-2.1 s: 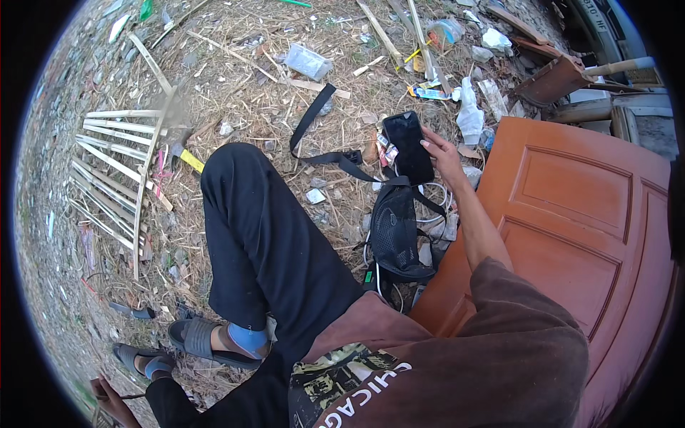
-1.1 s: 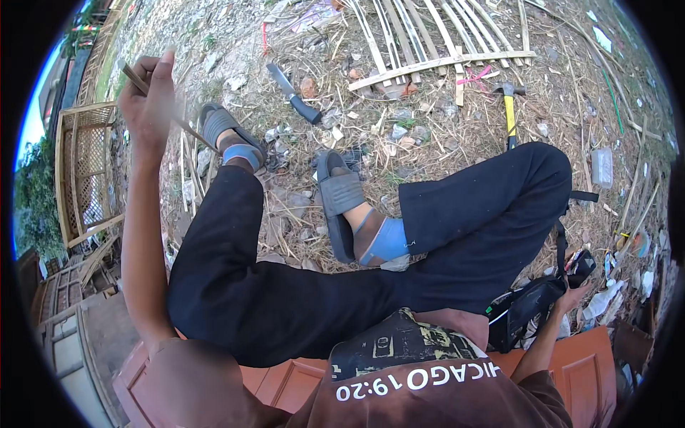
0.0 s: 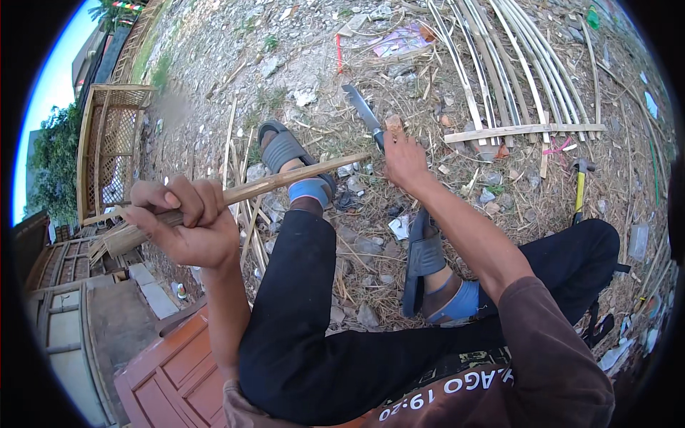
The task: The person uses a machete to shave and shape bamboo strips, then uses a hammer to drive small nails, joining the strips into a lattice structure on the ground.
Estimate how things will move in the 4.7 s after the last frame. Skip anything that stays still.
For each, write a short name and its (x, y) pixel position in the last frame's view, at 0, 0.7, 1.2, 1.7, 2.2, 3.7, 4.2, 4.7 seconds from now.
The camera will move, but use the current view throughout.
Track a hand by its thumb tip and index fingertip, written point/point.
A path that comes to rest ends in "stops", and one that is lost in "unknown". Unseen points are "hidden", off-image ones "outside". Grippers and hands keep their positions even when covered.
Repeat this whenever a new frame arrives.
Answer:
black-handled machete: (370, 121) (335, 188) (315, 206) (358, 187) (350, 185) (340, 166) (307, 178) (345, 161)
single bamboo strip: (246, 192) (243, 180) (251, 186) (255, 190) (260, 191) (246, 124) (246, 137) (233, 144)
left hand: (124, 214)/(168, 207) (132, 202)/(145, 123) (145, 240)/(92, 134) (150, 256)/(89, 147) (146, 251)/(83, 154) (173, 78)/(188, 96) (165, 99)/(186, 118) (154, 109)/(178, 132)
right hand: (391, 161)/(393, 140) (365, 239)/(367, 212) (357, 252)/(356, 223) (376, 218)/(374, 202) (382, 208)/(382, 198) (358, 223)/(368, 191) (337, 230)/(347, 203) (359, 191)/(337, 194)

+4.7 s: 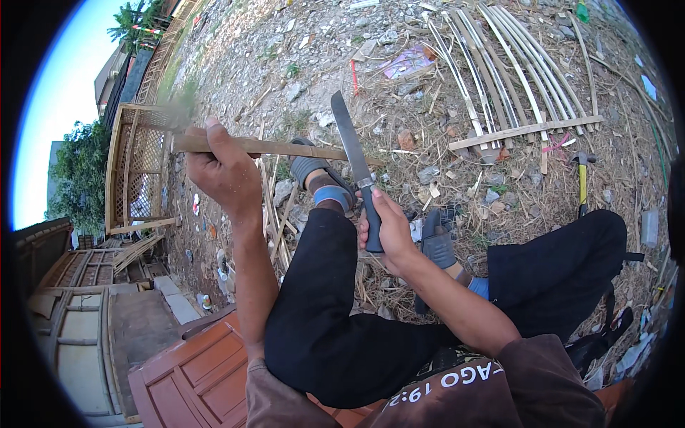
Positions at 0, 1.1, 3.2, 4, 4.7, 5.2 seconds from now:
black-handled machete: (358, 166) (344, 171) (345, 190) (339, 180) (325, 190) (334, 190)
single bamboo strip: (268, 148) (282, 148) (286, 149) (289, 152) (283, 155) (281, 157)
left hand: (208, 119)/(225, 137) (224, 111)/(238, 141) (219, 118)/(235, 134) (229, 115)/(242, 141) (210, 127)/(226, 148) (205, 130)/(223, 150)
right hand: (371, 191)/(353, 197) (364, 191)/(346, 201) (332, 214)/(327, 220) (333, 203)/(328, 209) (316, 222)/(317, 219) (325, 213)/(325, 211)

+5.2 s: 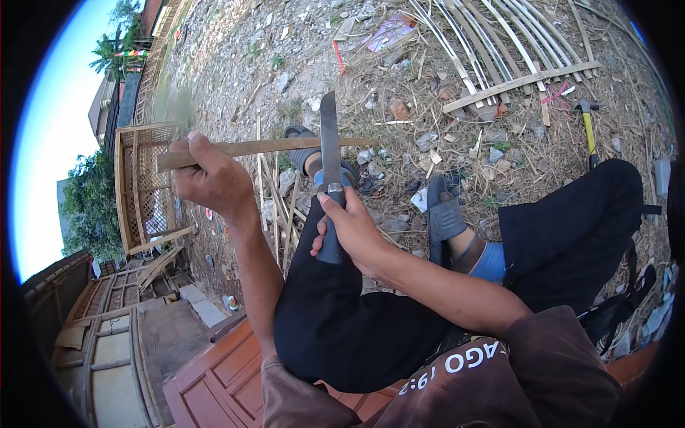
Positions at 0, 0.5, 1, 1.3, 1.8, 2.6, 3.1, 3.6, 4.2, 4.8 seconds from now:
black-handled machete: (331, 171) (371, 189) (534, 154) (521, 150) (524, 149) (524, 149) (541, 130) (541, 139) stops
single bamboo strip: (265, 146) (271, 153) (272, 153) (238, 42) (352, 25) (419, 28) (420, 33) (427, 40) (429, 45) (434, 57)
left hand: (187, 135)/(208, 150) (179, 150)/(197, 154) (166, 180)/(207, 140) (160, 78)/outside (453, 113)/(458, 97) (456, 83)/(456, 74) (458, 85)/(452, 75) (460, 85)/(455, 76) (476, 84)/(472, 79) (442, 81)/(431, 76)
right hand: (322, 195)/(324, 193) (376, 219)/(380, 214) (529, 184)/(532, 179) (523, 181)/(526, 176) (525, 180)/(528, 176) (518, 187)/(527, 179) (531, 172)/(546, 149) (503, 109)/(499, 92) (518, 102)/(513, 90) (521, 107)/(514, 97)

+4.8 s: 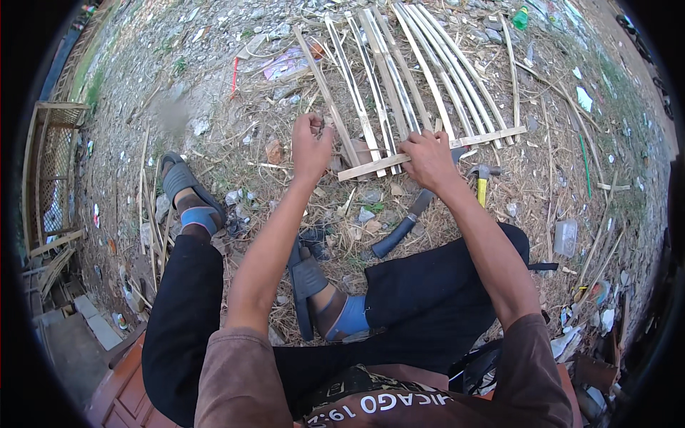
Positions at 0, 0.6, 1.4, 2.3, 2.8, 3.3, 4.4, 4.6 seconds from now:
single bamboo strip: (327, 98) (318, 93) (244, 83) (231, 113) (233, 118) stops
bamboo lattice of slats on a crossbar: (415, 86) (432, 80) (423, 5) (507, 1) (501, 35) (499, 45) (510, 51) outside
left hand: (328, 126)/(318, 118) (329, 115)/(328, 121) (244, 121)/(238, 110) (245, 148)/(235, 140) (250, 151)/(239, 147) stops
right hand: (409, 163)/(405, 152) (411, 150)/(407, 141) (472, 14)/(460, 3) unknown

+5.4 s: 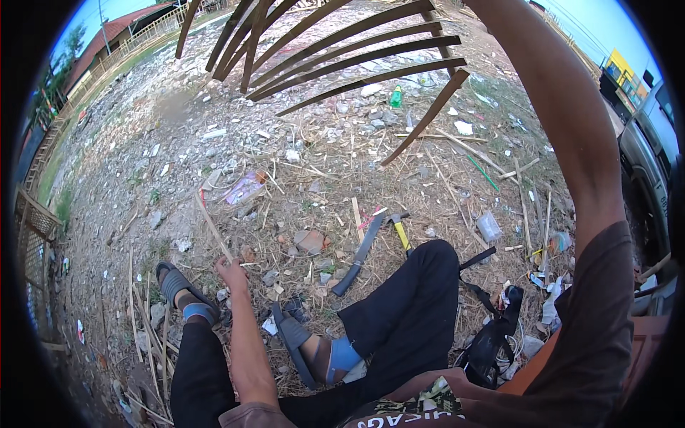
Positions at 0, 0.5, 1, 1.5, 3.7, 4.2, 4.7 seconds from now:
single bamboo strip: (216, 233) (219, 230) (215, 233) (220, 233) (249, 159) (145, 142) (153, 198)
bamboo lattice of slats on a crossbar: (342, 48) (324, 21) (316, 23) (372, 84) (368, 56) (313, 129) (261, 213)
left hand: (236, 258)/(225, 257) (241, 260)/(230, 258) (238, 263)/(227, 260) (243, 263)/(231, 260) (289, 159)/(286, 165) (196, 157)/(182, 154) (188, 206)/(179, 203)
right hand: outside outside outside (402, 41)/(404, 39) unknown

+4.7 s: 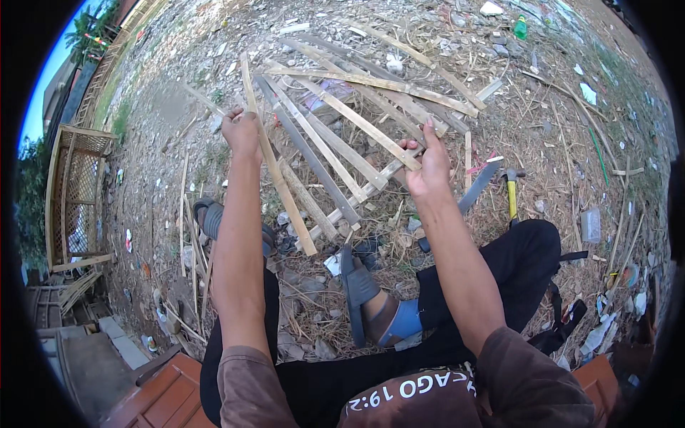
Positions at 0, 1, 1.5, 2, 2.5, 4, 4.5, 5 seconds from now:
single bamboo strip: (209, 104) (258, 188) (257, 179) (256, 178) (256, 182) stops
bamboo lattice of slats on a crossbar: (353, 128) (348, 145) (352, 146) (355, 146) (351, 147) (363, 145) (353, 138) (357, 137)
left hand: (255, 111)/(244, 107) (296, 220)/(283, 219) (293, 215)/(289, 222) (276, 201)/(272, 213) (281, 204)/(277, 216) (280, 209)/(281, 216) (290, 217)/(291, 225) (293, 218)/(293, 227)
right hand: (431, 122)/(424, 124) (452, 212)/(449, 211) (433, 218)/(430, 217) (430, 217)/(427, 216) (422, 221)/(421, 219) (448, 166)/(451, 156) (411, 149)/(417, 140) (421, 136)/(422, 129)

